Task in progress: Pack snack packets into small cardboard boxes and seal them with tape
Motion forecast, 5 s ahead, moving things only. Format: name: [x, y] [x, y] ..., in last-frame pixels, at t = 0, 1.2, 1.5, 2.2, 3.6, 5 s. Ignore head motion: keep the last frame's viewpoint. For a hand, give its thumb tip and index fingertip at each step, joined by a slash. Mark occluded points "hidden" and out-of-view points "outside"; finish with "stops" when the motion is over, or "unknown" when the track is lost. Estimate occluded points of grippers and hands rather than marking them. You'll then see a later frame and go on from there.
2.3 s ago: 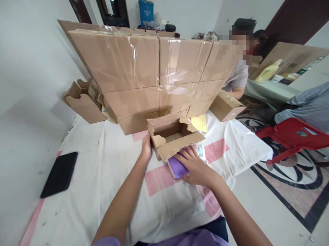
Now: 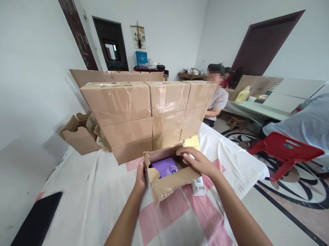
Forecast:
small cardboard box: [171, 172] [170, 169] [169, 169] [165, 161] stops
white tape dispenser: [198, 186] [198, 186] [198, 186] [199, 183] [203, 177] [200, 179]
right hand: [183, 155]/[178, 154] [192, 163]/[189, 151] [201, 167]/[200, 160] [196, 172]/[195, 168] [201, 160]/[193, 161] [200, 159]/[193, 160]

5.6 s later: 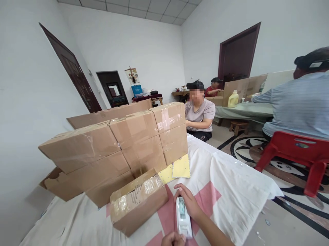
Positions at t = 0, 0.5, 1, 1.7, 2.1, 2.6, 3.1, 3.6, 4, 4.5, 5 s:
small cardboard box: [139, 203] [139, 203] [139, 203] [139, 203] [139, 203] [139, 203] [138, 196] [142, 196] [142, 195] [143, 194] [138, 198]
strip of clear tape: hidden hidden [147, 200] [134, 199] [137, 194] [134, 189] [133, 187] [139, 187] [139, 186] [141, 185] [136, 191]
right hand: [179, 188]/[175, 191] [179, 192]/[178, 194] [153, 196]/[152, 197] [131, 202]/[135, 209] [137, 201]/[135, 204] [135, 191]/[132, 186] [136, 189]/[135, 194] [146, 187]/[146, 189] [146, 182]/[145, 184] [145, 181]/[145, 184] [138, 182]/[139, 184]

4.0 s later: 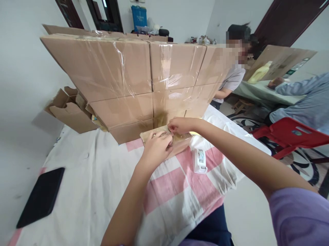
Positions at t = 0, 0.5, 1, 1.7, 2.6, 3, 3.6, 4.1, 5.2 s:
strip of clear tape: [170, 133] [172, 133] [171, 137] [164, 140] hidden hidden hidden hidden hidden
left hand: [170, 146]/[170, 146] [177, 148]/[177, 149] [181, 166]/[188, 149] [188, 170]/[191, 160] [170, 148]/[166, 139] [170, 148]/[168, 141] [171, 148]/[169, 145] [171, 148]/[169, 145] [161, 140]/[166, 128]
right hand: [175, 132]/[175, 133] [173, 131]/[174, 133] [173, 130]/[173, 132] [166, 135]/[167, 136] [167, 137]/[167, 136] [166, 137]/[166, 137] [167, 138]/[167, 132] [181, 136]/[181, 130] [178, 138]/[178, 138]

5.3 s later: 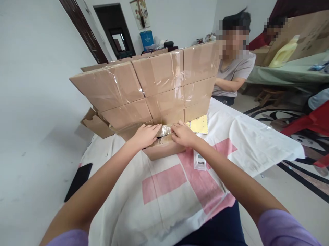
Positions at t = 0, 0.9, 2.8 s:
small cardboard box: [164, 142] [164, 141] [239, 111]
left hand: [156, 136]/[161, 126] [160, 133]/[160, 133] unknown
right hand: [173, 134]/[173, 135] [173, 132]/[172, 130] [239, 117]/[259, 110]

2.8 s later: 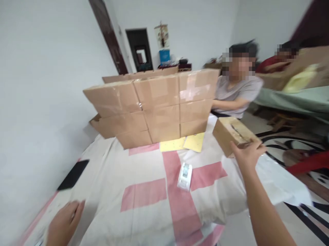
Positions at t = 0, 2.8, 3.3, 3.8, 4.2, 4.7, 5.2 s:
small cardboard box: [235, 136] [221, 127] stops
small cardboard box: [101, 126] hidden hidden hidden [149, 158] [143, 161] [151, 157]
yellow and blue snack packet: hidden [152, 195] [146, 179] [140, 162] [144, 163] [144, 163] hidden
right hand: [230, 143]/[252, 139] [159, 197]/[156, 189] unknown

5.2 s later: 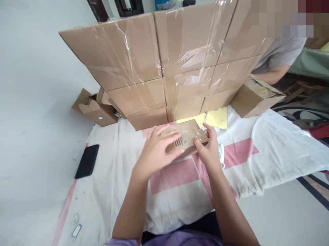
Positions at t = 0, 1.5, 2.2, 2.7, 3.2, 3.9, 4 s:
white tape dispenser: [222, 156] [215, 153] [213, 154] [212, 154] [212, 153] [225, 165] [225, 165]
left hand: [181, 148]/[183, 137] [223, 170]/[219, 163] [227, 165]/[219, 166] [228, 160]/[225, 161] [223, 173]/[217, 176] [210, 195]/[209, 196] [208, 196]/[208, 197]
right hand: [196, 137]/[202, 124] [227, 151]/[220, 142] [226, 151]/[220, 142] [226, 151]/[220, 142] [225, 151]/[219, 142] [221, 195]/[214, 185] [214, 199]/[209, 193]

